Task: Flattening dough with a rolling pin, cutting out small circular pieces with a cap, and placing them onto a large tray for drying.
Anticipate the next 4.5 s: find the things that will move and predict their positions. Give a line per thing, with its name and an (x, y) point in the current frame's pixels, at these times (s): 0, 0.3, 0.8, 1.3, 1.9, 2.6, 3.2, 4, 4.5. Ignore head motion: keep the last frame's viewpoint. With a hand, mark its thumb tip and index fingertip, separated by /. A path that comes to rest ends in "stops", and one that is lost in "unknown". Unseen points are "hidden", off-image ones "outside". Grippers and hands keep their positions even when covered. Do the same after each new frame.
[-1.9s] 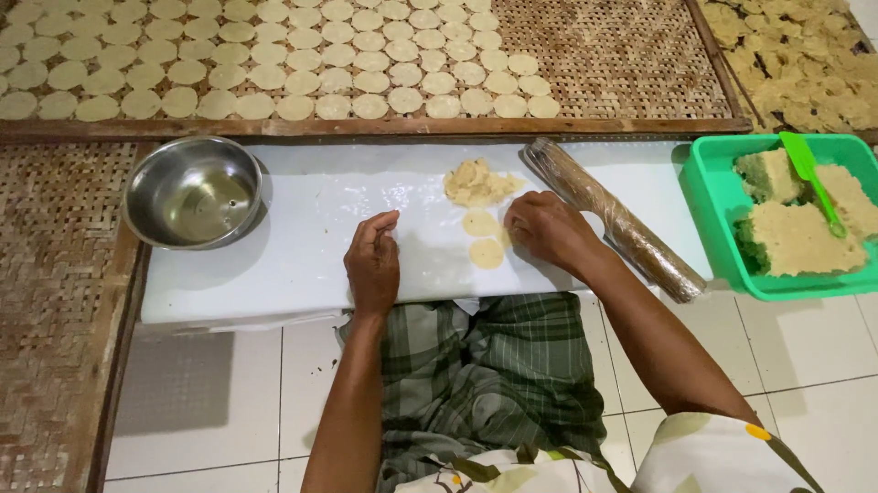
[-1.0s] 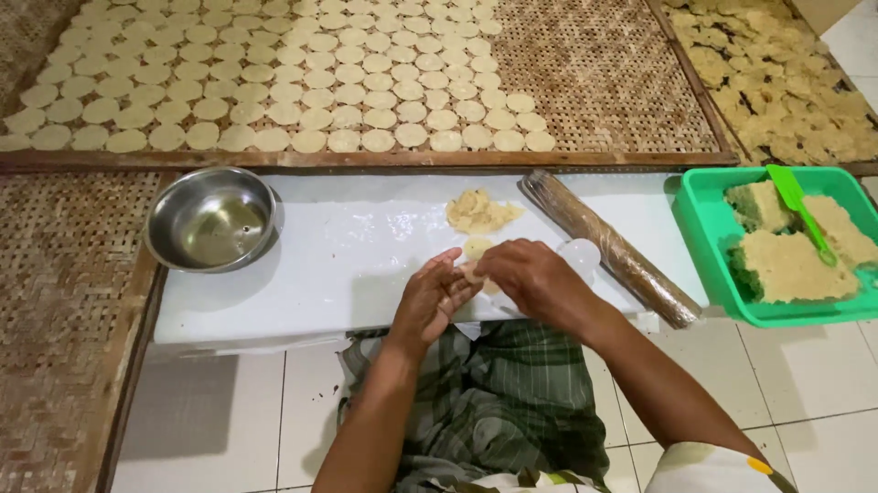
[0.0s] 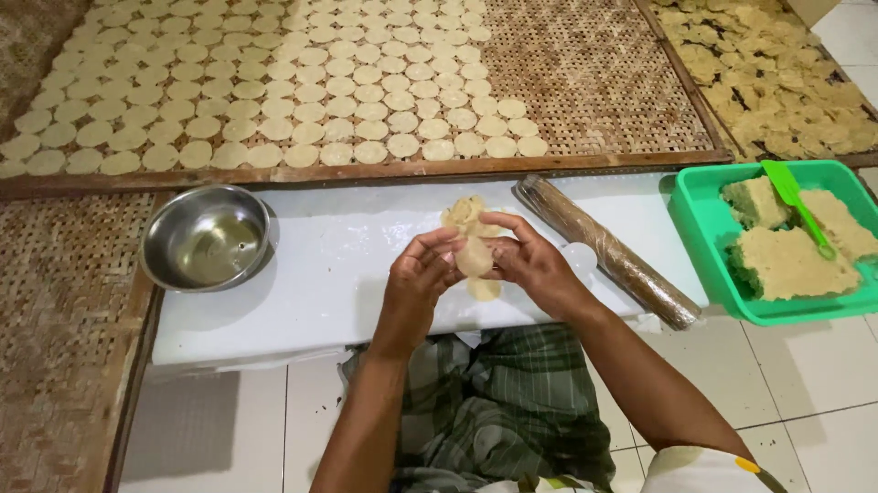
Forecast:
thin round dough disc: (475, 257) (483, 256) (537, 115) (518, 85) (516, 85) (518, 84) (512, 80) (512, 87) (513, 79)
left hand: (448, 255)/(452, 233) (462, 254)/(469, 237) (409, 266)/(409, 243) (396, 267)/(400, 246) (398, 269)/(402, 252) (396, 270)/(400, 249) (396, 270)/(402, 251) (396, 272)/(400, 253) (388, 259)/(394, 245)
right hand: (495, 247)/(480, 219) (503, 247)/(494, 220) (550, 97)/(545, 83) (534, 75)/(530, 66) (530, 77)/(531, 64) (534, 75)/(531, 63) (529, 70)/(525, 58) (530, 83)/(524, 65) (527, 124)/(512, 115)

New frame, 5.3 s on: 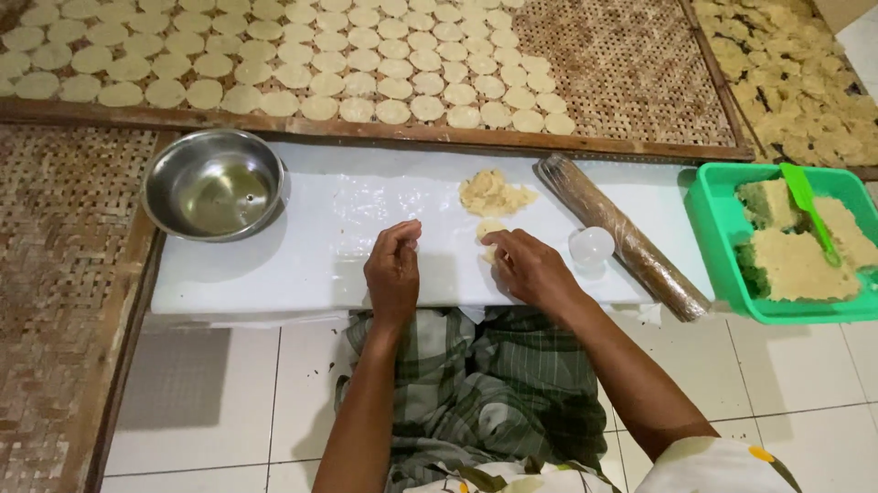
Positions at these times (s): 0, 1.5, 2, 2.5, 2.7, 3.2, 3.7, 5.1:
thin round dough disc: (492, 255) (563, 59) (540, 40) (543, 41) (544, 40) (540, 40) (544, 31) (544, 31)
thin round dough disc: (490, 229) (490, 229) (490, 229) (490, 229) (490, 229) (490, 229) (490, 229) (509, 216)
left hand: (409, 240)/(414, 226) (415, 242)/(422, 227) (407, 245)/(418, 226) (406, 246)/(417, 228) (408, 247)/(418, 228) (409, 242)/(418, 223) (417, 225)/(424, 210) (415, 233)/(427, 218)
right hand: (497, 259)/(486, 240) (576, 46)/(573, 40) (556, 33)/(556, 27) (561, 35)/(559, 29) (560, 30)/(557, 26) (562, 41)/(551, 33) (541, 123)/(538, 116) (519, 209)/(512, 196)

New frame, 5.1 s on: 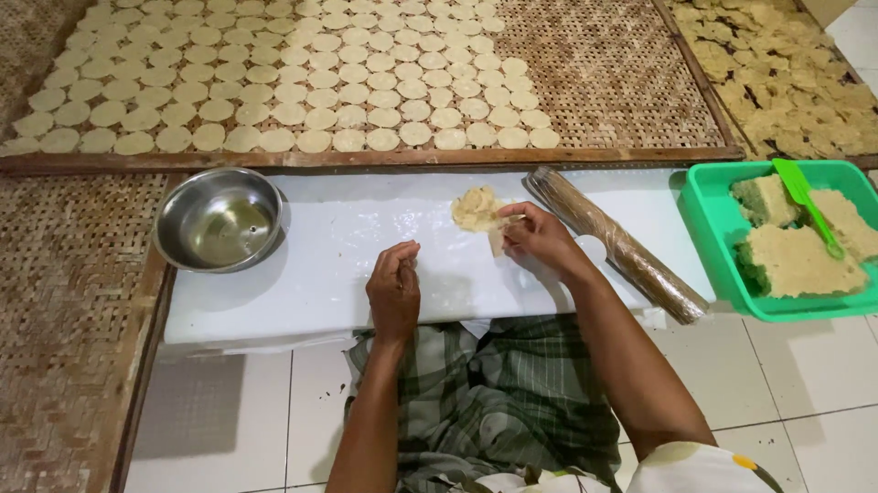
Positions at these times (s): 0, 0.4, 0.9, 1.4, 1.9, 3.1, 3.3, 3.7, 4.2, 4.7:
translucent white plastic cap: (591, 249) (591, 249) (591, 249) (591, 249) (591, 249) (591, 249) (575, 245) (629, 179) (608, 179) (608, 179)
thin round dough disc: (497, 238) (542, 168) (535, 48) (520, 46) (519, 53) (510, 42) stops
left hand: (404, 261)/(414, 246) (408, 257)/(416, 241) (409, 279)/(421, 256) (394, 319)/(409, 302) (396, 319)/(409, 302) (408, 251)/(419, 231) (409, 251)/(422, 233) (410, 253)/(420, 237) stops
right hand: (508, 230)/(501, 217) (555, 162)/(549, 144) (544, 33)/(545, 27) (534, 40)/(537, 32) (536, 47)/(534, 39) (600, 224)/(591, 202) (570, 261)/(564, 231) (616, 185)/(627, 157) (527, 203)/(512, 184) (524, 204)/(516, 179)

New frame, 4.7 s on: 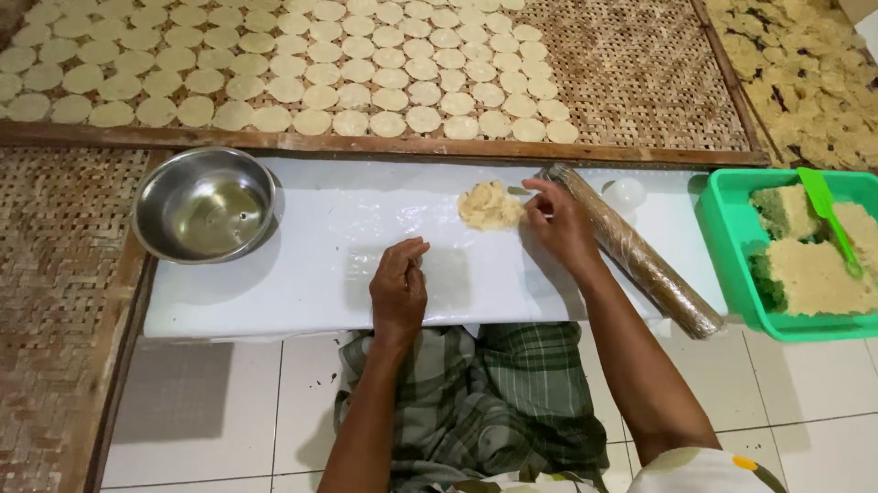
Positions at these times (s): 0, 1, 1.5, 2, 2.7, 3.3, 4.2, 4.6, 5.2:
plastic-wrapped wooden rolling pin: (635, 252) (635, 252) (635, 252) (635, 252) (510, 256) (515, 286) (502, 260) (496, 260) (506, 274)
lump of yellow dough: (491, 207) (488, 208) (495, 213) (494, 254) stops
left hand: (409, 269)/(423, 245) (435, 227)/(445, 192) (459, 227)/(470, 202) (445, 270)/(457, 244) (463, 222)/(458, 181) (448, 277)/(438, 244) (430, 223)/(444, 178) (425, 228)/(440, 172) (450, 268)/(440, 235)
right hand: (532, 213)/(526, 186) (523, 201)/(507, 180) (521, 212)/(503, 198) (585, 246)/(583, 207) (520, 283)/(506, 235) (524, 270)/(520, 231) (521, 224)/(519, 220) (518, 220)/(502, 203) (526, 260)/(525, 220)

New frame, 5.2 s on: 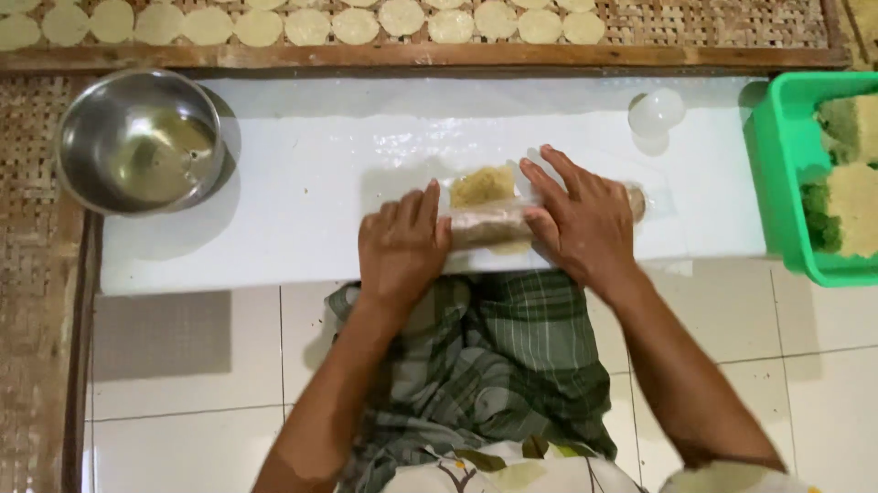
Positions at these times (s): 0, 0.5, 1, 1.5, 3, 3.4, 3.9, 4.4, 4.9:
plastic-wrapped wooden rolling pin: (505, 223) (508, 241) (496, 222) (488, 214) (481, 173) (479, 169) (479, 182) (484, 199) (484, 183)
left hand: (441, 218)/(430, 180) (447, 220)/(434, 198) (420, 192)/(427, 128) (409, 198)/(414, 119) (407, 159)/(411, 83) (394, 148)/(399, 67) (419, 177)/(404, 144) (427, 211)/(411, 167) (432, 175)/(411, 142)
right hand: (526, 211)/(527, 164) (538, 281)/(528, 219) (520, 211)/(507, 168) (506, 193)/(493, 151) (497, 162)/(494, 141) (498, 138)/(487, 133) (505, 161)/(495, 126) (508, 195)/(518, 146) (507, 181)/(503, 145)

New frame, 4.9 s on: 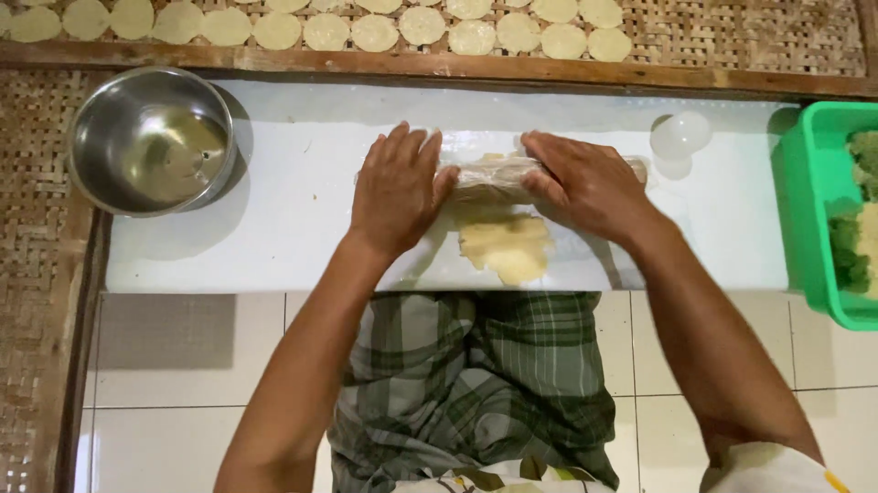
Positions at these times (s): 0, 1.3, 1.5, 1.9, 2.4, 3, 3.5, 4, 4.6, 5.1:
plastic-wrapped wooden rolling pin: (503, 179) (506, 208) (508, 229) (505, 211) (506, 202) (506, 206) (508, 213) (501, 222) (501, 240) (505, 215)
left hand: (449, 167)/(429, 128) (447, 198)/(433, 152) (450, 230)/(433, 182) (455, 178)/(445, 133) (458, 170)/(448, 135) (456, 170)/(448, 146) (452, 181)/(443, 154) (446, 157)/(437, 103) (435, 212)/(439, 153) (438, 152)/(436, 89)
right hand: (528, 178)/(528, 137) (533, 209)/(539, 154) (533, 240)/(547, 180) (532, 199)/(541, 144) (525, 269)/(526, 205) (531, 246)/(512, 237) (551, 251)/(552, 190) (543, 186)/(534, 148) (552, 221)/(545, 180) (559, 168)/(551, 130)

